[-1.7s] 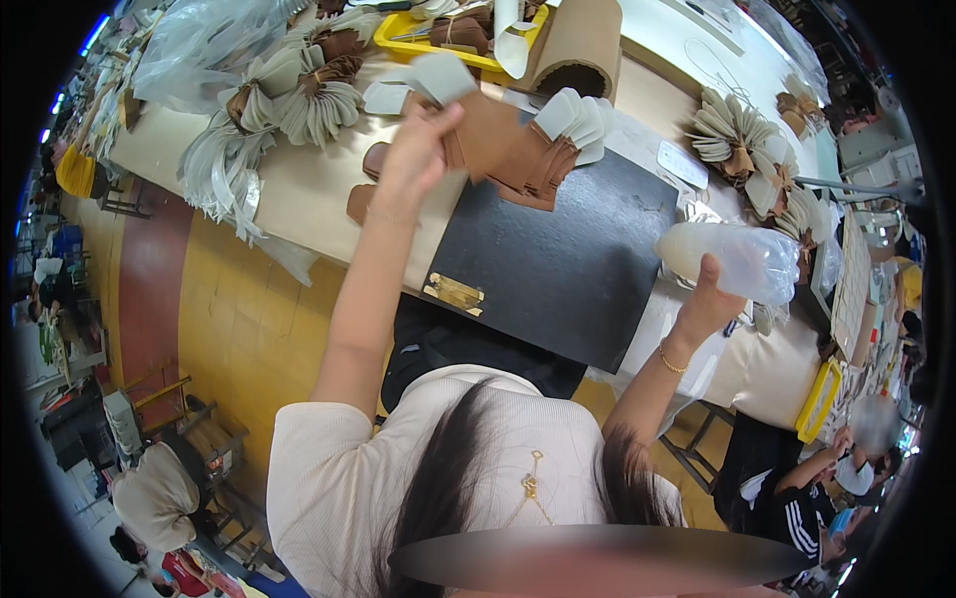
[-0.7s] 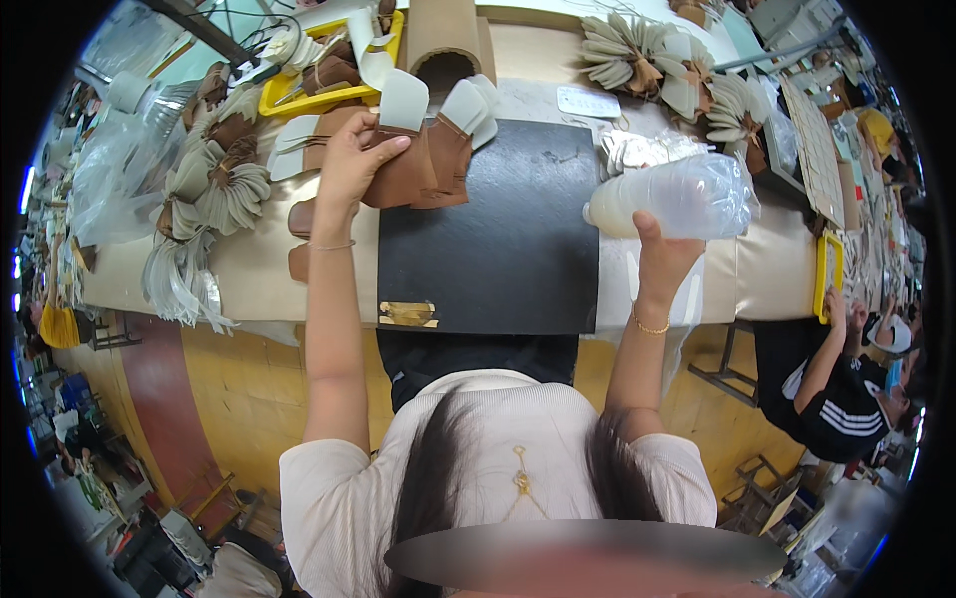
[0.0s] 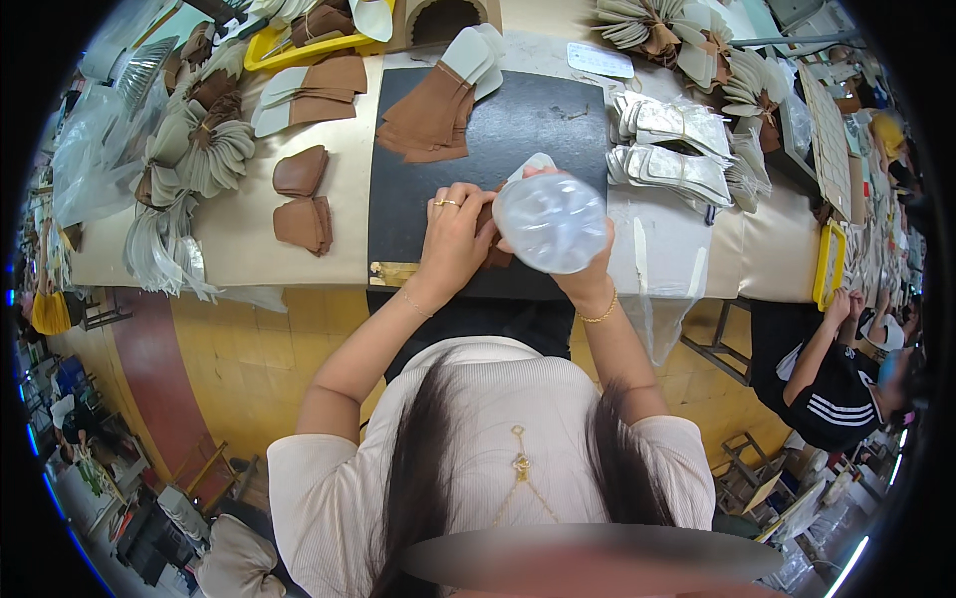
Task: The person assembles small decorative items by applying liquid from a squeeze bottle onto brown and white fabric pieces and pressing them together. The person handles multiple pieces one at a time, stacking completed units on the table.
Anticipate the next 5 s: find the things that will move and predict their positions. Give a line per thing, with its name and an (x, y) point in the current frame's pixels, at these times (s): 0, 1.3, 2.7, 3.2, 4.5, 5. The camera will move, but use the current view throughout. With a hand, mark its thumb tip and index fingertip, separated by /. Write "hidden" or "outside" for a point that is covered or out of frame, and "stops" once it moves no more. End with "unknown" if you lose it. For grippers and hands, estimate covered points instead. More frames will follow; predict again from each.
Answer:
translucent plastic squeeze bottle: (550, 221) (640, 158) (642, 140) (653, 164) (647, 134) (649, 152)
stack of brown and white pieces: (500, 232) (512, 206) (512, 213) stops
left hand: (498, 221)/(493, 195) (499, 220)/(502, 212) (496, 222)/(506, 200) (491, 219)/(515, 187) (502, 234)/(518, 210) (491, 232)/(512, 181)
right hand: (522, 217)/(550, 170) (579, 175)/(618, 148) (583, 155)/(619, 132) (591, 168)/(631, 151) (587, 142)/(626, 121) (591, 160)/(630, 143)

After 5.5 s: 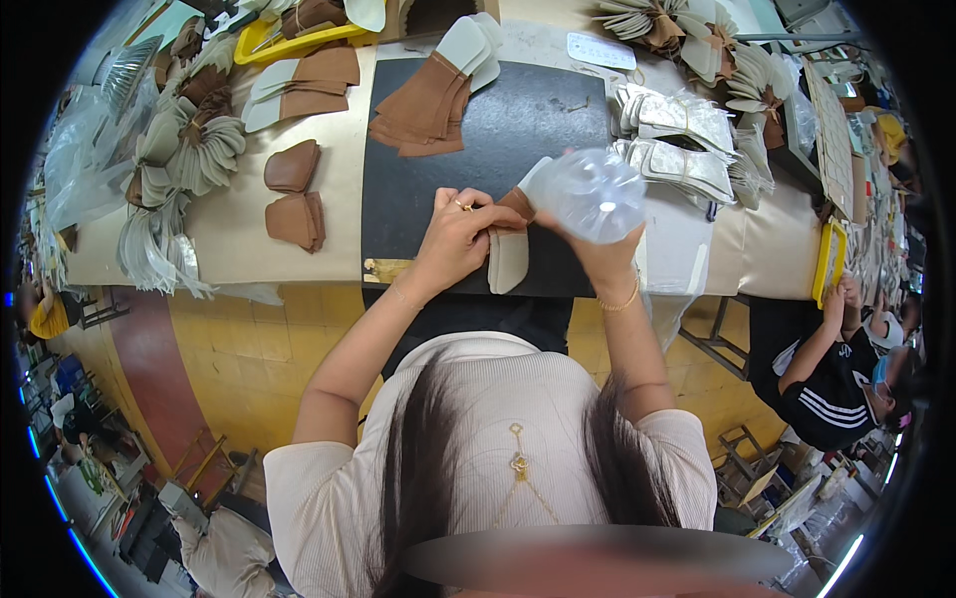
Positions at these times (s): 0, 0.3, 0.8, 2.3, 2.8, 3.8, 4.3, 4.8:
translucent plastic squeeze bottle: (589, 194) (571, 175) (649, 117) (689, 171) (708, 181) (668, 178) (591, 167) (683, 175)
stack of brown and white pieces: (511, 221) (509, 224) (514, 207) (294, 106) stops
stack of brown and white pieces: hidden hidden hidden hidden (421, 84) (530, 217) (525, 234) (531, 220)
left hand: (484, 226)/(517, 219) (482, 228)/(518, 220) (492, 224)/(514, 184) (455, 78)/(431, 55) (429, 74)/(409, 57) (520, 228)/(519, 206) (523, 224)/(520, 193) (512, 226)/(522, 215)
right hand: (544, 196)/(581, 164) (532, 185)/(564, 160) (578, 129)/(619, 114) (649, 186)/(696, 139) (672, 189)/(712, 154) (587, 193)/(634, 164) (548, 185)/(589, 153) (627, 180)/(680, 154)

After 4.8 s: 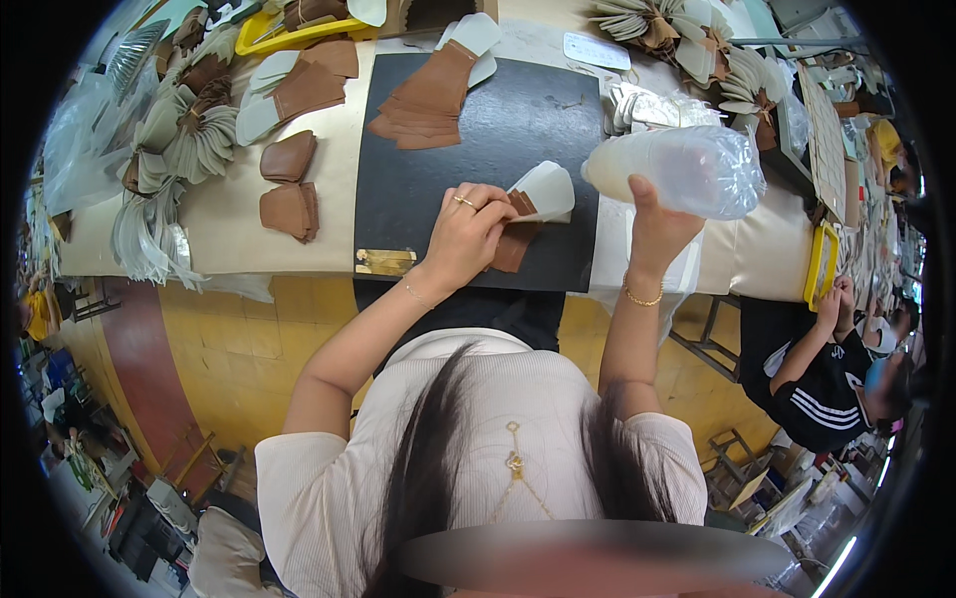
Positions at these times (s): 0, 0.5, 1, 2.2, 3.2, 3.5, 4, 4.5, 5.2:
translucent plastic squeeze bottle: (675, 170) (652, 185) (604, 177) (631, 176) (671, 162) (600, 209) (611, 159) (619, 194) (644, 188)
right hand: (619, 174)/(672, 150) (574, 203)/(624, 157) (563, 184)/(607, 147) (562, 185)/(602, 154) (615, 163)/(659, 142) (544, 224)/(593, 168) (556, 177)/(591, 152) (565, 197)/(609, 160) (579, 204)/(637, 158)

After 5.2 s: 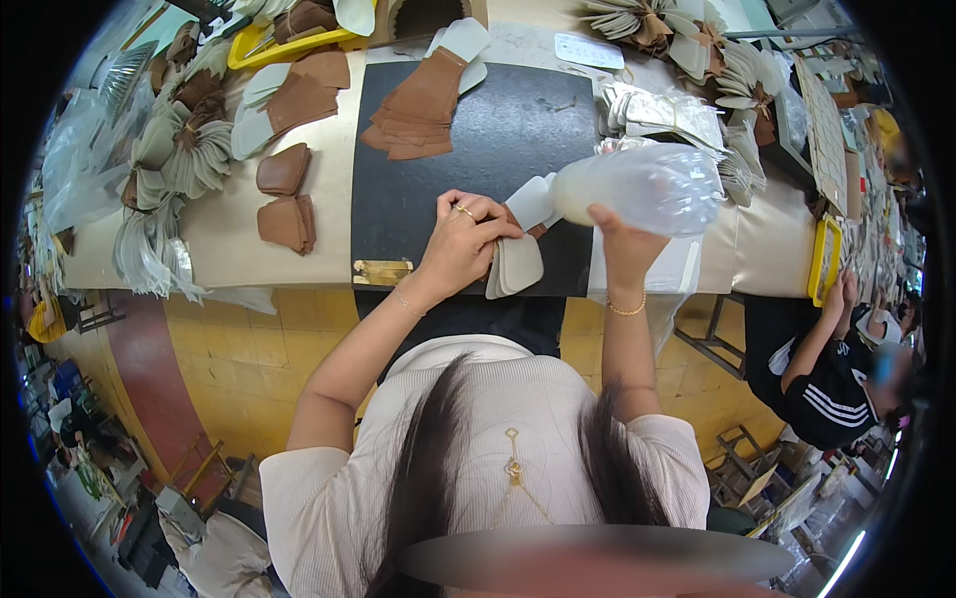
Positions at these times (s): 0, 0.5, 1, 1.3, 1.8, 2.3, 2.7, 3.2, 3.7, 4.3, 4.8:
translucent plastic squeeze bottle: (639, 190) (554, 204) (637, 152) (644, 199) (677, 222) (615, 200) (662, 190) (645, 171) (571, 175) (679, 181) (701, 211)
stack of brown and white pieces: (517, 230) (511, 254) (520, 225) (515, 240) (519, 242) (520, 237) (522, 230) (523, 228) (519, 245) (515, 219) (459, 276)
left hand: (491, 236)/(512, 231) (488, 236)/(510, 233) (494, 231)/(509, 225) (489, 234)/(505, 225) (489, 231)/(508, 217) (491, 232)/(513, 212) (494, 233)/(518, 227) (498, 235)/(519, 222) (496, 238)/(516, 218) (493, 222)/(496, 201) (468, 262)/(480, 248)
right hand: (572, 209)/(632, 159) (532, 198)/(559, 169) (571, 165)/(613, 144) (586, 210)/(639, 177) (661, 246)/(678, 176) (667, 178)/(586, 170) (692, 199)/(643, 157) (580, 190)/(615, 166) (532, 188)/(570, 147) (628, 190)/(675, 163) (666, 210)/(695, 190)

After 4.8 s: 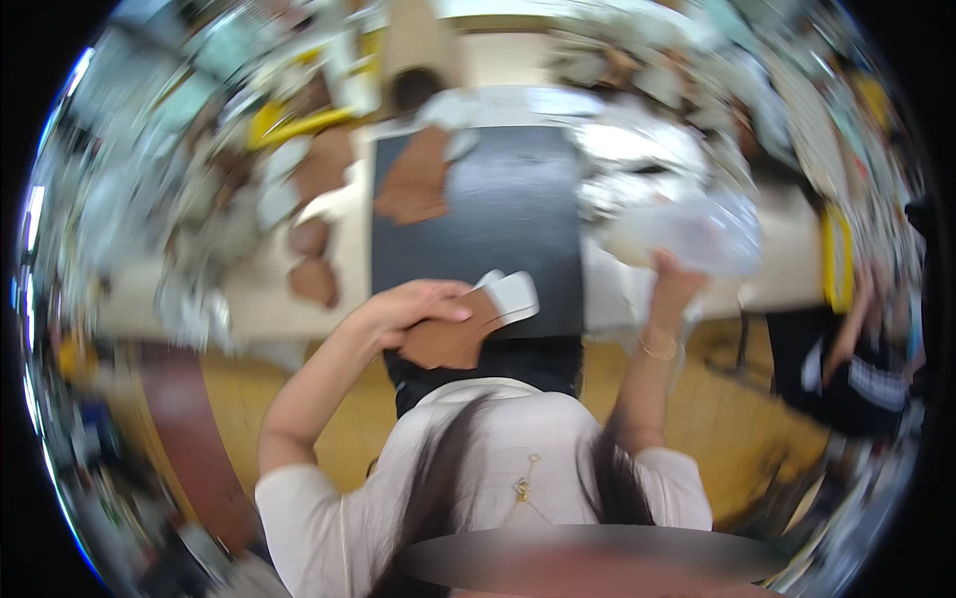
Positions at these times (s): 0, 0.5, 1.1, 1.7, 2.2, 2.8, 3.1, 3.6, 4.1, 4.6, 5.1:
translucent plastic squeeze bottle: (684, 235) (659, 218) (660, 226) (668, 231) (681, 229) (615, 265) (635, 256) (619, 264) (595, 226) (673, 255) (597, 272)
stack of brown and white pieces: (465, 324) (308, 156) stops
stack of brown and white pieces: hidden hidden (440, 147) (424, 154) (469, 225) (517, 267) (519, 265) (514, 263) stops
fanned pile of brown and white pieces: (420, 167) (420, 167) (420, 167) (435, 200) (424, 190) stops
left hand: (469, 310)/(483, 299) (315, 170)/(314, 171) (438, 146)/(420, 138) (425, 147)/(424, 137) (469, 224)/(468, 196) (507, 281)/(509, 254) (514, 277)/(513, 250) (508, 278)/(503, 250) (508, 279)/(503, 251) (502, 279)/(503, 259) (495, 281)/(503, 275)
right hand: (647, 241)/(678, 217) (640, 236)/(675, 183) (634, 250)/(672, 194) (647, 256)/(676, 199) (657, 253)/(687, 201) (554, 300)/(607, 224) (575, 281)/(629, 226) (561, 298)/(611, 221) (555, 232)/(594, 198) (620, 270)/(686, 220) (548, 278)/(575, 217)

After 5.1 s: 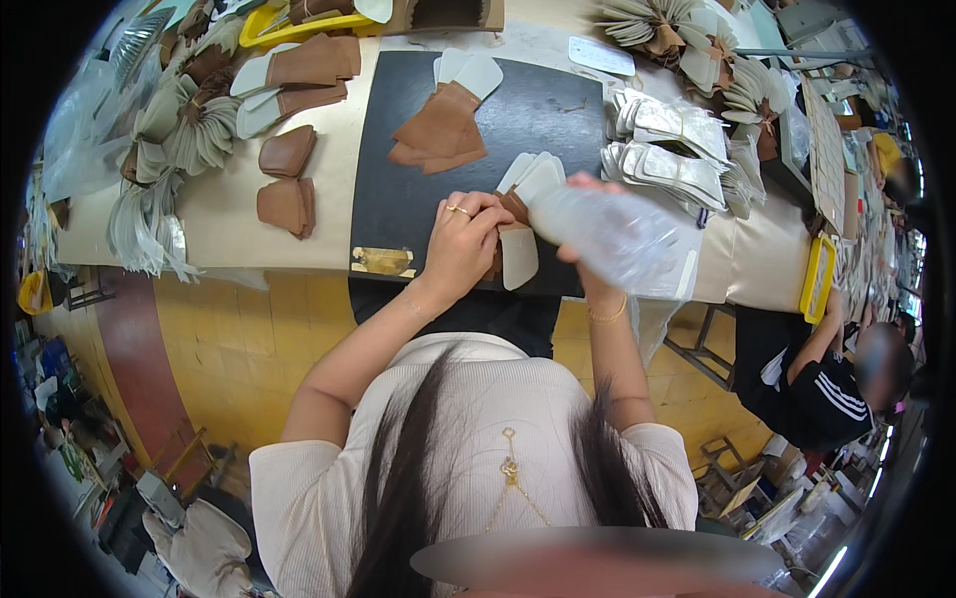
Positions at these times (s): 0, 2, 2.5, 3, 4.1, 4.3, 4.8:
translucent plastic squeeze bottle: (615, 236) (646, 166) (673, 159) (684, 184) (653, 186) (620, 162) (660, 138)
left hand: (495, 225)/(506, 219) (492, 229)/(506, 219) (494, 227)/(513, 181) (492, 224)/(513, 204) (502, 240)/(523, 223) stops
right hand: (562, 232)/(602, 174) (573, 186)/(615, 148) (626, 155)/(670, 135) (651, 185)/(706, 153) (596, 195)/(637, 154) (578, 168)/(620, 140) (609, 142)/(653, 117)

